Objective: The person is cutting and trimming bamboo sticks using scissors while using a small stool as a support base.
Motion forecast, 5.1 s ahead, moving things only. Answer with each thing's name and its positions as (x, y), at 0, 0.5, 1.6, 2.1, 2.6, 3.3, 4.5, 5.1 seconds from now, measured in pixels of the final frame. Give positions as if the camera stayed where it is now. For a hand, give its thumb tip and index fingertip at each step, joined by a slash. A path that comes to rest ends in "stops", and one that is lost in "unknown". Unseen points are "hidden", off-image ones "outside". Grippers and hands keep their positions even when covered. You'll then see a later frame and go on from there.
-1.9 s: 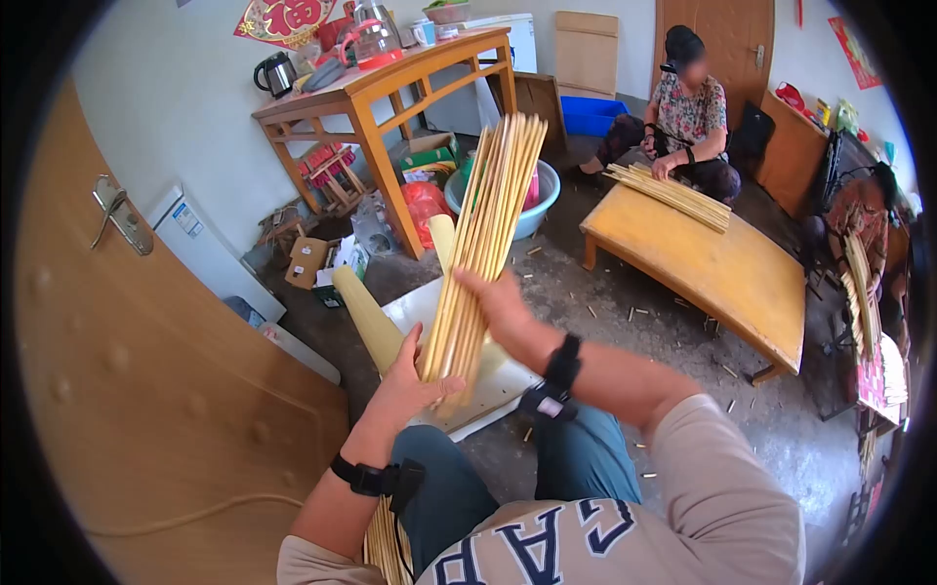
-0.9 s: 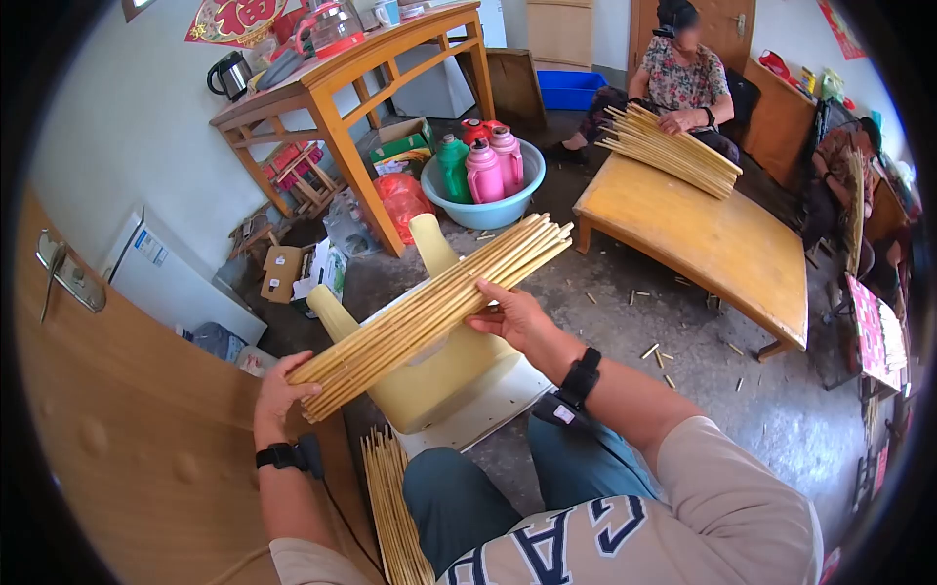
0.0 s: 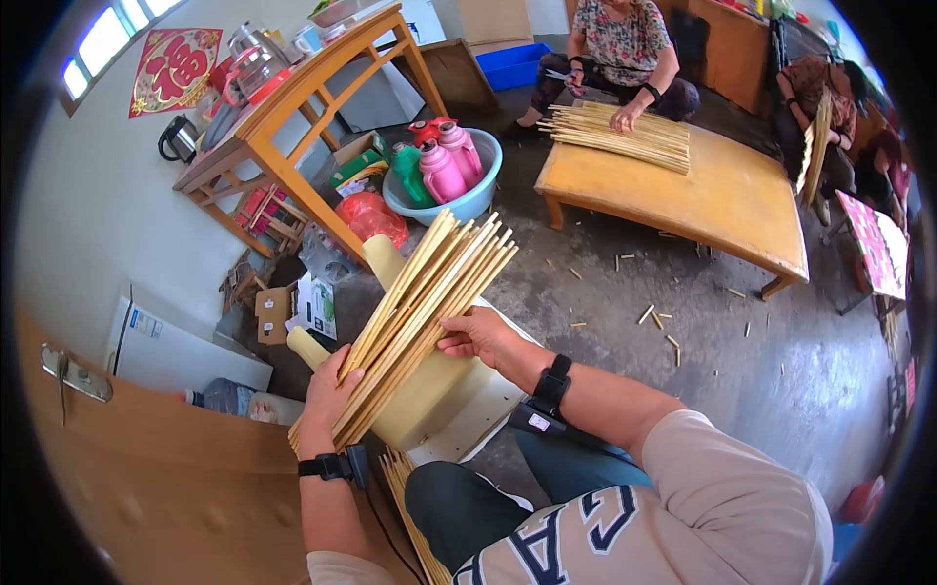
red-handled scissors: hidden hidden hidden hidden hidden hidden (640, 409) (627, 425)
left hand: (362, 370)/(347, 342) (350, 353)/(346, 338) (313, 346)/(311, 348) (304, 334)/(303, 330) (315, 326)/(309, 315) (400, 363)/(374, 324) (413, 368)/(388, 332) (423, 370)/(386, 335)
right hand: (442, 314)/(439, 316) (459, 327)/(453, 328) (463, 333)/(457, 339) (470, 339)/(465, 344) (472, 333)/(467, 336) (467, 334)/(464, 336) (632, 347)/(634, 351) (626, 434)/(641, 420)

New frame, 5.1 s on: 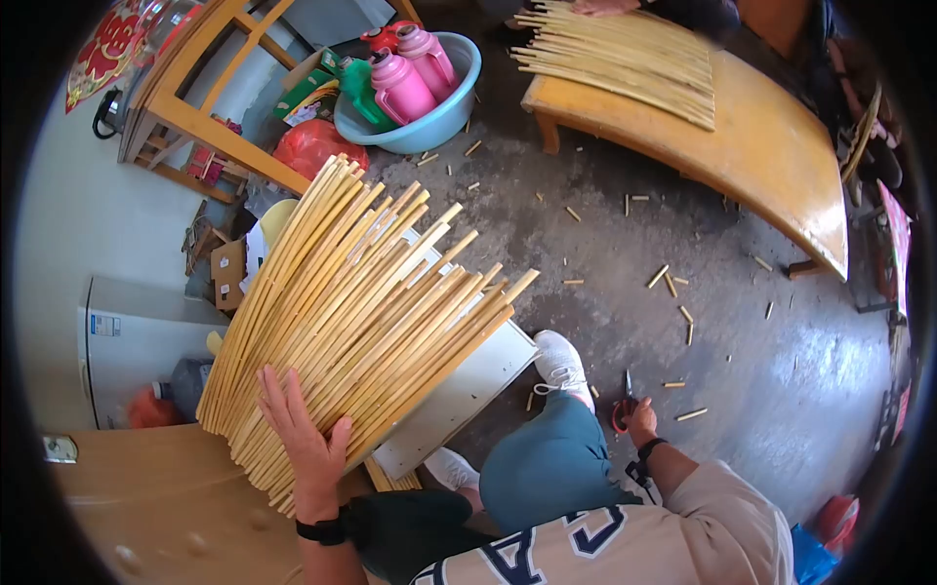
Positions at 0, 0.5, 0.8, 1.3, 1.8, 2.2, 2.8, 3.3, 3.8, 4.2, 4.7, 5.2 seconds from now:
bundle of bamboo sticks: (334, 325) (307, 342) (292, 372) (281, 396) (278, 405) (292, 370) (316, 343) (314, 349) (315, 354) (309, 363) (309, 369) (304, 380)
red-handled scissors: (627, 405) (641, 400) (645, 383) (674, 552) outside (525, 423) (523, 385) (518, 390) (528, 391) (522, 411) (573, 408) (521, 363)
left hand: (346, 411)/(290, 369) (348, 420)/(324, 412) (361, 429)/(324, 412) (374, 452)/(320, 418) (357, 441)/(334, 414) (363, 439)/(352, 411) (384, 447)/(360, 410) (380, 445)/(360, 410) (377, 446)/(363, 413) (377, 448)/(363, 414) (363, 444)/(360, 413) (356, 444)/(346, 413)
right hand: (624, 411)/(642, 396) (639, 406)/(647, 404) (633, 392)/(647, 393) (685, 504)/(704, 466) (429, 484)/(460, 451) (518, 387)/(540, 368) (508, 391)/(521, 361) (500, 387)/(524, 346) (510, 382)/(538, 360) (505, 388)/(538, 380) (537, 375)/(556, 356) (477, 316)/(481, 302)

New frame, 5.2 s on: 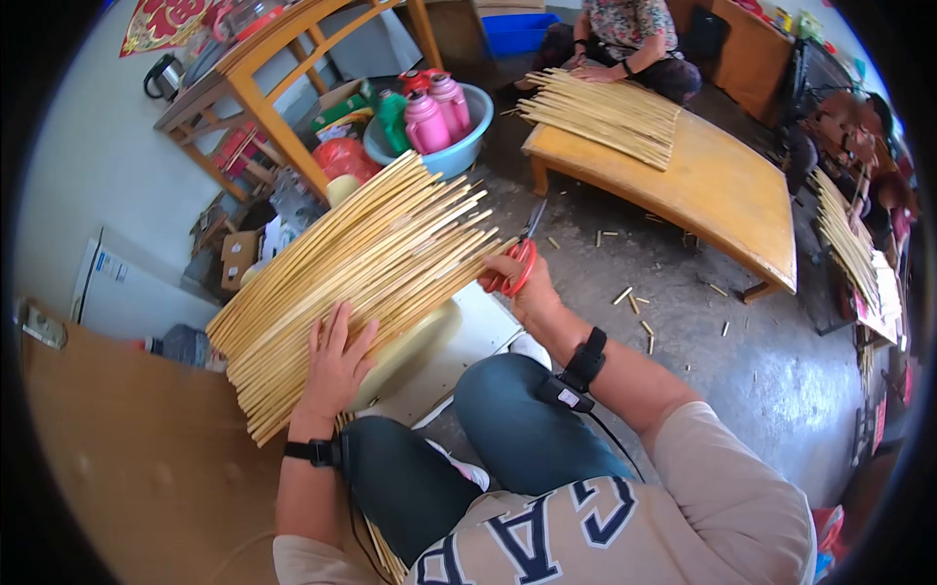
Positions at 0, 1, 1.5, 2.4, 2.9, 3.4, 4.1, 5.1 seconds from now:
bundle of bamboo sticks: (348, 287) (330, 277) (328, 303) (356, 328) (366, 324) (371, 325) stops
red-handled scissors: (521, 252) (504, 248) (503, 261) (538, 304) (564, 314) (549, 374) stops
left hand: (371, 358)/(373, 322) (377, 370)/(338, 333) (388, 396)/(355, 348) (437, 327)/(465, 335) (458, 326)/(465, 321) (456, 330)/(466, 324) (467, 329)/(473, 322) (464, 330)/(468, 327)
right hand: (487, 254)/(489, 251) (472, 240)/(472, 235) (474, 250)/(474, 249) (509, 298)/(504, 300) (537, 314)/(534, 319) (534, 387)/(556, 361) (529, 393)/(551, 375) (532, 392)/(555, 378)

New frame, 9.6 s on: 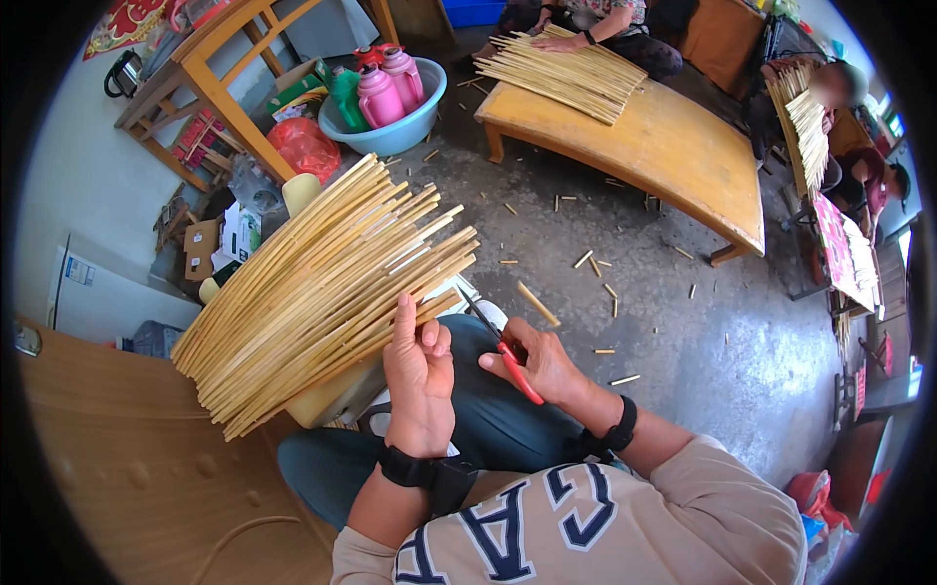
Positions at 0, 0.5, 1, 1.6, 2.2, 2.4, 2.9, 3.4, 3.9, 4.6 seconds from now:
red-handled scissors: (502, 347) (496, 339) (496, 343) (501, 338) (495, 338) (495, 335) stops
left hand: (398, 291)/(411, 290) (404, 291)/(415, 293) (419, 297)/(426, 298) (408, 297)/(414, 298) (410, 299)/(418, 289) (411, 298)/(418, 291) (414, 304)/(418, 285) (412, 299)/(417, 285) (415, 303)/(416, 286) (403, 296)/(421, 284)
right hand: (482, 360)/(511, 348) (474, 351)/(504, 340) (469, 353)/(498, 346) (483, 352)/(510, 342) (473, 350)/(506, 341) (473, 346)/(504, 338) (470, 344)/(503, 336) (473, 340)/(500, 332) stops

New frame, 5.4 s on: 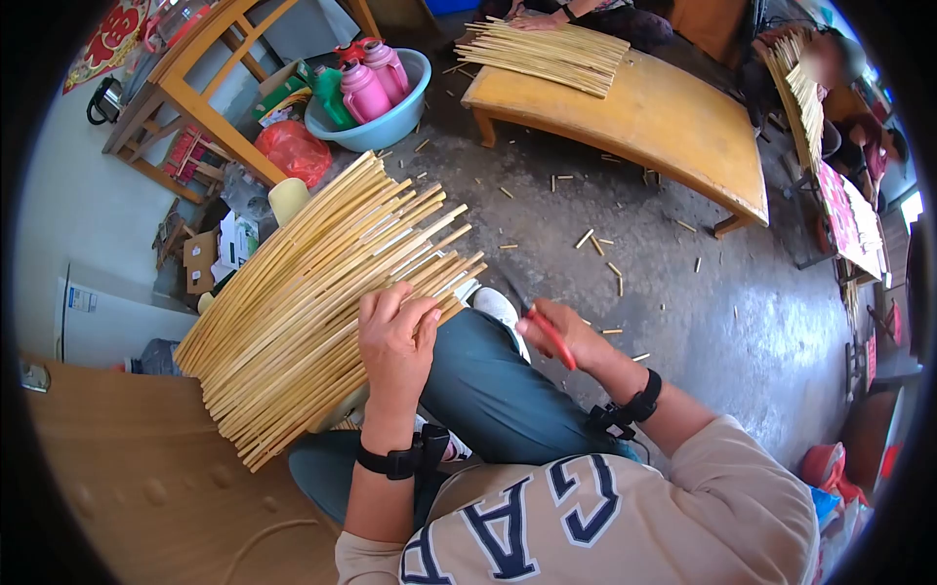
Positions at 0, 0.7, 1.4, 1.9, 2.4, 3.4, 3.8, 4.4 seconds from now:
red-handled scissors: (536, 317) (506, 337) (504, 337) (510, 335) (503, 331) (509, 333) (506, 329) (496, 328)
left hand: (432, 312)/(433, 302) (452, 298)/(448, 286) (457, 298)/(456, 286) (439, 299)/(440, 287) (441, 291)/(444, 281) (441, 296)/(445, 287) (439, 296)/(446, 287) (447, 293)/(446, 279)
right hand: (517, 316)/(535, 311) (487, 355)/(515, 338) (479, 355)/(510, 344) (491, 344)/(522, 341) (486, 342)/(517, 336) (488, 341)/(520, 342) (487, 339)/(517, 340) (475, 338)/(502, 327)

